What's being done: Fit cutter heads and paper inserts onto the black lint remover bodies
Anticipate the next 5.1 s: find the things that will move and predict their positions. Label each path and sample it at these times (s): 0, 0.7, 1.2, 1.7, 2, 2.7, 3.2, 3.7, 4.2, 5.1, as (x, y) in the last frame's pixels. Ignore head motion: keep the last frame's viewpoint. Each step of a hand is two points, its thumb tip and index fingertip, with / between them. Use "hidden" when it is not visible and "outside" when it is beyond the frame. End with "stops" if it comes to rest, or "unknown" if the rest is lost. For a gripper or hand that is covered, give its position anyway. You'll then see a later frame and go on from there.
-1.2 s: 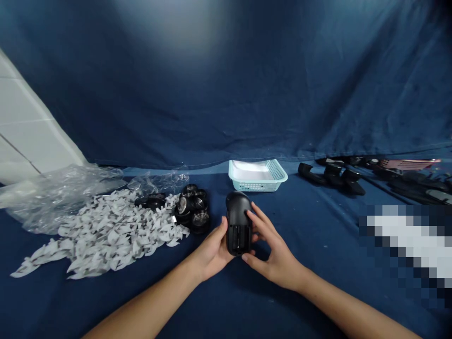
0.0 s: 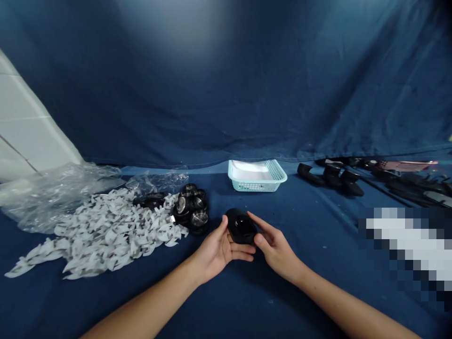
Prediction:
left hand: (226, 216)/(250, 228) (227, 215)/(252, 234) (233, 223)/(249, 230) (222, 214)/(246, 219) stops
right hand: (252, 235)/(247, 213) (258, 228)/(248, 216) (259, 229)/(250, 226) (251, 241)/(251, 214) (250, 242)/(249, 217) (248, 243)/(245, 221) (248, 243)/(245, 222) (248, 242)/(246, 221) (249, 242)/(246, 217) (246, 241)/(241, 227)

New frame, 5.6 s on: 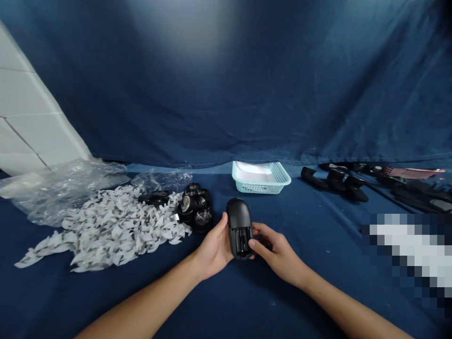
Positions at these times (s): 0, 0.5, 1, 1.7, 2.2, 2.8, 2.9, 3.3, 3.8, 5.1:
black lint remover body: (240, 229) (240, 228) (244, 230) (244, 227) (244, 225) (243, 223) (243, 223) (247, 224) (248, 226) (251, 226)
left hand: (228, 214)/(253, 222) (228, 214)/(252, 223) (234, 217)/(254, 227) (235, 218)/(254, 227) (236, 217)/(250, 229) (233, 214)/(250, 228) (232, 214)/(250, 228) (236, 218)/(250, 230) (238, 221)/(250, 233) (247, 233)/(249, 238)
right hand: (251, 241)/(245, 230) (251, 240)/(245, 230) (254, 230)/(246, 232) (255, 227)/(246, 230) (256, 224)/(250, 230) (259, 225)/(249, 229) (258, 226)/(249, 229) (259, 226)/(252, 231) (263, 220)/(260, 235) (261, 222)/(254, 231)

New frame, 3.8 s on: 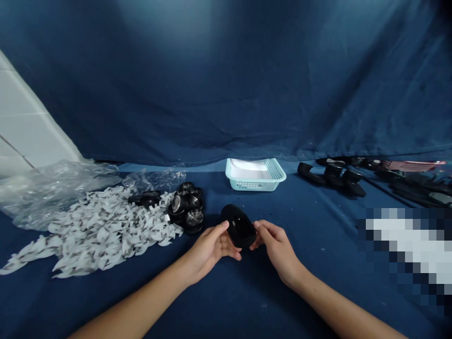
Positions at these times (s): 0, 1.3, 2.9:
left hand: (228, 221)/(241, 234) (237, 234)/(240, 239) unknown
right hand: (253, 221)/(251, 236) (251, 223)/(245, 231) (332, 181)/(338, 181)

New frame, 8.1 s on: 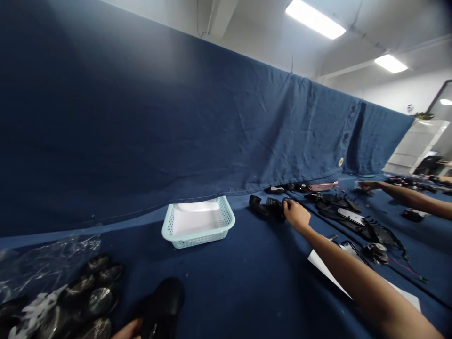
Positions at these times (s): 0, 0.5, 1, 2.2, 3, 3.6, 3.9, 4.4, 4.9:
black lint remover body: hidden hidden (161, 332) hidden (169, 337) (243, 288) (242, 289) (241, 296) outside
black lint remover body: (290, 206) (298, 203) (281, 248) (262, 270) (275, 276) (270, 277) (268, 277) (267, 276) (272, 279)
right hand: (285, 208)/(288, 204) (293, 210)/(296, 207) (283, 251)/(279, 239) (274, 291)/(270, 257) (280, 280)/(276, 258) (275, 281)/(269, 258) (274, 281)/(267, 260) (272, 281)/(265, 260) (276, 283)/(266, 263)

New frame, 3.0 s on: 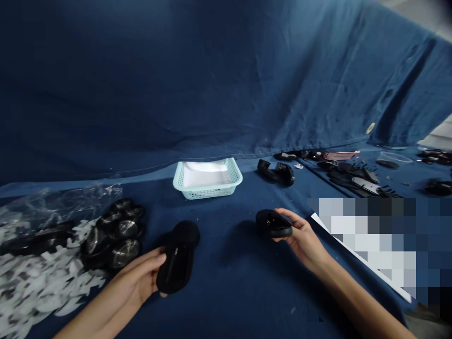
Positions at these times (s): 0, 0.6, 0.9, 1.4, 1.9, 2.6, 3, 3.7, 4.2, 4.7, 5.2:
black lint remover body: (179, 257) (242, 230) (242, 231) (240, 236) (234, 267) (240, 241) (242, 244) (240, 246) (240, 255) (230, 251) (238, 235)
black lint remover body: (273, 224) (268, 224) (266, 225) (265, 224) (270, 226) (264, 232) (264, 237) (265, 248) (266, 250) (259, 235) (264, 237)
left hand: (173, 256)/(176, 251) (233, 227)/(237, 238) (233, 225)/(235, 237) (231, 230)/(234, 242) (231, 267)/(230, 279) (237, 244)/(235, 257) (240, 250)/(237, 260) (231, 247)/(232, 250) (215, 247)/(210, 235) (223, 241)/(238, 219) (228, 235)/(236, 219)
right hand: (278, 227)/(275, 211) (273, 228)/(269, 211) (271, 228)/(267, 212) (270, 227)/(265, 211) (273, 230)/(266, 214) (277, 236)/(266, 220) (280, 241)/(268, 222) (279, 239)/(264, 212) (279, 241)/(264, 211) (267, 234)/(260, 207) (268, 235)/(258, 209)

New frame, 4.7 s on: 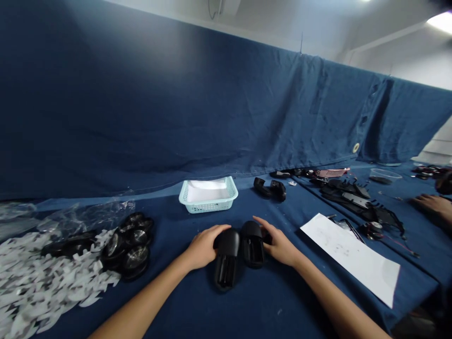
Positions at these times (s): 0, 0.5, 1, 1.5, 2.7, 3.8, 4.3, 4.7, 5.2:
black lint remover body: (227, 257) (235, 244) (234, 249) (232, 252) (233, 236) (230, 250) (228, 260) (230, 264) (228, 264)
black lint remover body: (253, 244) (257, 246) (256, 251) (255, 256) (258, 240) (254, 254) (252, 263) stops
left hand: (221, 247)/(234, 228) (226, 243)/(233, 229) (227, 246)/(233, 227) (222, 246)/(234, 226) (227, 248)/(227, 244) (223, 251)/(228, 239) (222, 254)/(231, 234) (223, 255)/(230, 233) (222, 257)/(230, 232)
right hand: (260, 243)/(254, 218) (260, 244)/(252, 220) (262, 248)/(252, 221) (259, 248)/(249, 231) (256, 247)/(247, 240) (255, 251)/(246, 238) (257, 252)/(246, 234) (259, 254)/(247, 231) (265, 248)/(256, 226)

